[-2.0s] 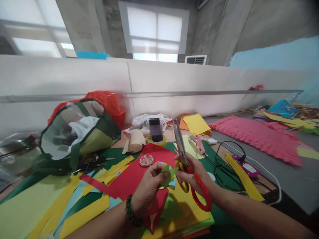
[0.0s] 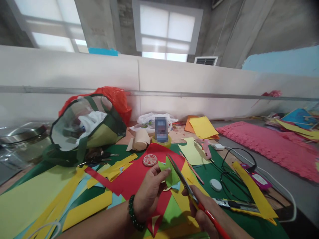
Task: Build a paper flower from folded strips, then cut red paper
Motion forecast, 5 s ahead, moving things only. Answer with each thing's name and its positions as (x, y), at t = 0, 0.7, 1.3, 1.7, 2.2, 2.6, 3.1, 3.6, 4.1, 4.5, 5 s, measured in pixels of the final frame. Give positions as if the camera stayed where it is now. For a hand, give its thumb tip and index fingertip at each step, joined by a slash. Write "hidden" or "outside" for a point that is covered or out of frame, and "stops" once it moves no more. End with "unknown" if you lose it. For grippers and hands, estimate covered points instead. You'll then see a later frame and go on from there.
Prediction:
scissors with red and yellow handles: (193, 197) (193, 198) (198, 197) (221, 173) (226, 174) (224, 176) hidden hidden hidden hidden hidden
small folded green paper: (169, 173) (171, 176) (171, 177) (168, 171) (169, 174) (171, 175) (174, 181) (174, 181) (174, 183) (174, 183) (169, 173)
left hand: (175, 168)/(172, 169) (178, 172)/(177, 173) (178, 173)/(176, 173) (173, 167)/(170, 169) (174, 172)/(169, 171) (176, 174)/(171, 173) (178, 180)/(173, 178) (178, 182)/(174, 179) (180, 182)/(175, 181) (180, 183)/(176, 181) (174, 172)/(169, 158)
right hand: (194, 208)/(182, 197) (193, 208)/(184, 202) (193, 198)/(187, 197) (216, 174)/(216, 168) (229, 175)/(221, 164) (224, 172)/(218, 167) (161, 129)/(163, 126) unknown

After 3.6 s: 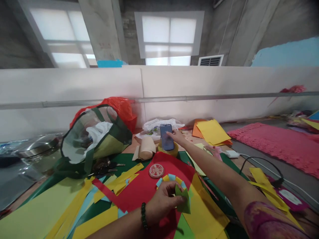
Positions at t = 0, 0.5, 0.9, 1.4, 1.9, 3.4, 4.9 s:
scissors with red and yellow handles: hidden hidden hidden hidden (260, 205) (260, 205) (243, 190)
small folded green paper: (183, 199) (183, 201) (184, 202) (177, 189) (182, 186) (181, 189) (176, 179)
left hand: (188, 202)/(183, 195) (190, 202)/(184, 198) (190, 204)/(185, 199) (183, 190)/(176, 171) (186, 190)/(183, 178) (185, 189)/(177, 188) (180, 182)/(171, 181)

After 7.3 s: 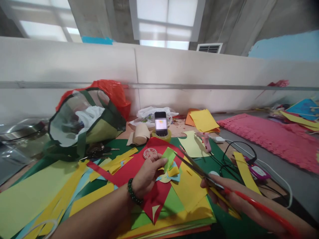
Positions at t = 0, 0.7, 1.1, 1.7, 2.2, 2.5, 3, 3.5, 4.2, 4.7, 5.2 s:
scissors with red and yellow handles: (217, 186) (210, 185) (206, 186) (219, 183) (209, 184) (205, 184) (205, 185) (206, 187) (223, 168) (228, 173) (228, 173)
small folded green paper: (169, 157) (167, 154) (170, 158) (165, 152) (168, 156) (170, 159) (171, 162) (172, 163) (167, 159) (176, 175) (190, 149)
left hand: (171, 160)/(164, 160) (169, 156)/(161, 156) (171, 160)/(164, 161) (169, 153)/(160, 154) (169, 157)/(162, 159) (173, 161)/(165, 161) (174, 163)/(167, 163) (175, 164)/(169, 165) (171, 159)/(163, 160) (192, 184)/(179, 180) (198, 150)/(191, 146)
right hand: (225, 192)/(202, 181) (207, 200)/(195, 181) (197, 199)/(192, 186) (218, 193)/(204, 177) (204, 200)/(199, 187) (197, 199)/(195, 189) (199, 199)/(193, 188) (199, 198)/(196, 190) (228, 172)/(221, 164) (180, 183)/(176, 174) (207, 148)/(210, 151)

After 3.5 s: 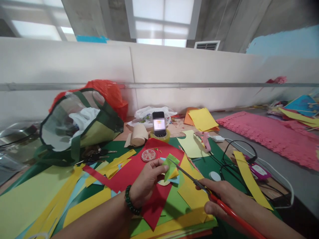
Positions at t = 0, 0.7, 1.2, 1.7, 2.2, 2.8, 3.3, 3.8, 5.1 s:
scissors with red and yellow handles: (206, 191) (223, 168) (227, 172) stops
small folded green paper: (170, 166) (165, 162) (175, 179) (189, 151) (213, 146) (185, 164) (171, 161) (170, 157) (175, 153)
left hand: (173, 167)/(167, 168) (170, 162)/(161, 162) (192, 189)/(178, 184) (197, 152)/(190, 147) (208, 134)/(201, 141) (193, 174)/(184, 173) (162, 153)/(165, 152) (172, 158)/(165, 160) (175, 159)/(171, 153)
right hand: (199, 204)/(196, 193) (229, 172)/(221, 164) (179, 187)/(175, 177) (206, 149)/(210, 152) (217, 149)/(218, 142) (188, 163)/(188, 150) (175, 158)/(174, 151) (177, 152)/(177, 150) (172, 155)/(176, 149)

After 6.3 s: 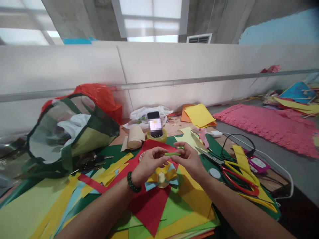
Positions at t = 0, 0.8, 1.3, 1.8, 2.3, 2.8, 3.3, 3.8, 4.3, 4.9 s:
scissors with red and yellow handles: (226, 167) (226, 167) (226, 167) (226, 167) (226, 167) (226, 167) (226, 167) (225, 166) (245, 166) (220, 193)
small folded green paper: (172, 154) (172, 154) (169, 154) (168, 154) (165, 151) (173, 159) (176, 171) (171, 160) stops
left hand: (173, 158)/(168, 154) (172, 155)/(166, 158) (172, 154)/(167, 158) (172, 155)/(169, 160) (169, 150)/(162, 155) (177, 161)/(171, 164) (184, 176)/(177, 179) (179, 164)/(171, 169) (179, 165)/(171, 169) (180, 168)/(172, 171)
right hand: (169, 157)/(174, 146) (169, 156)/(173, 147) (171, 153)/(175, 147) (170, 154)/(175, 148) (198, 158)/(198, 156) (207, 164)/(205, 164) (182, 175)/(185, 170) (231, 171)/(223, 163) (239, 168)/(229, 156) (226, 219)/(202, 181)

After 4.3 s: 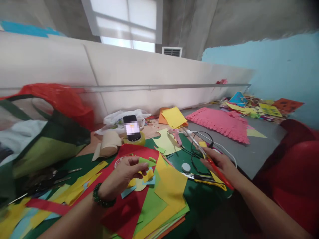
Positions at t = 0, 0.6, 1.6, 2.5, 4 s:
scissors with red and yellow handles: (205, 157) (188, 183) (187, 184) stops
small folded green paper: (145, 161) (145, 163) (146, 164) (147, 167) (148, 167)
left hand: (153, 164)/(146, 170) (153, 167)/(146, 172) (154, 168)/(146, 174) (155, 171)/(150, 176) (155, 172)/(153, 175)
right hand: (201, 159)/(195, 150) (190, 203)/(174, 176) (185, 204)/(177, 189) (190, 209)/(176, 190) (191, 210)/(175, 189)

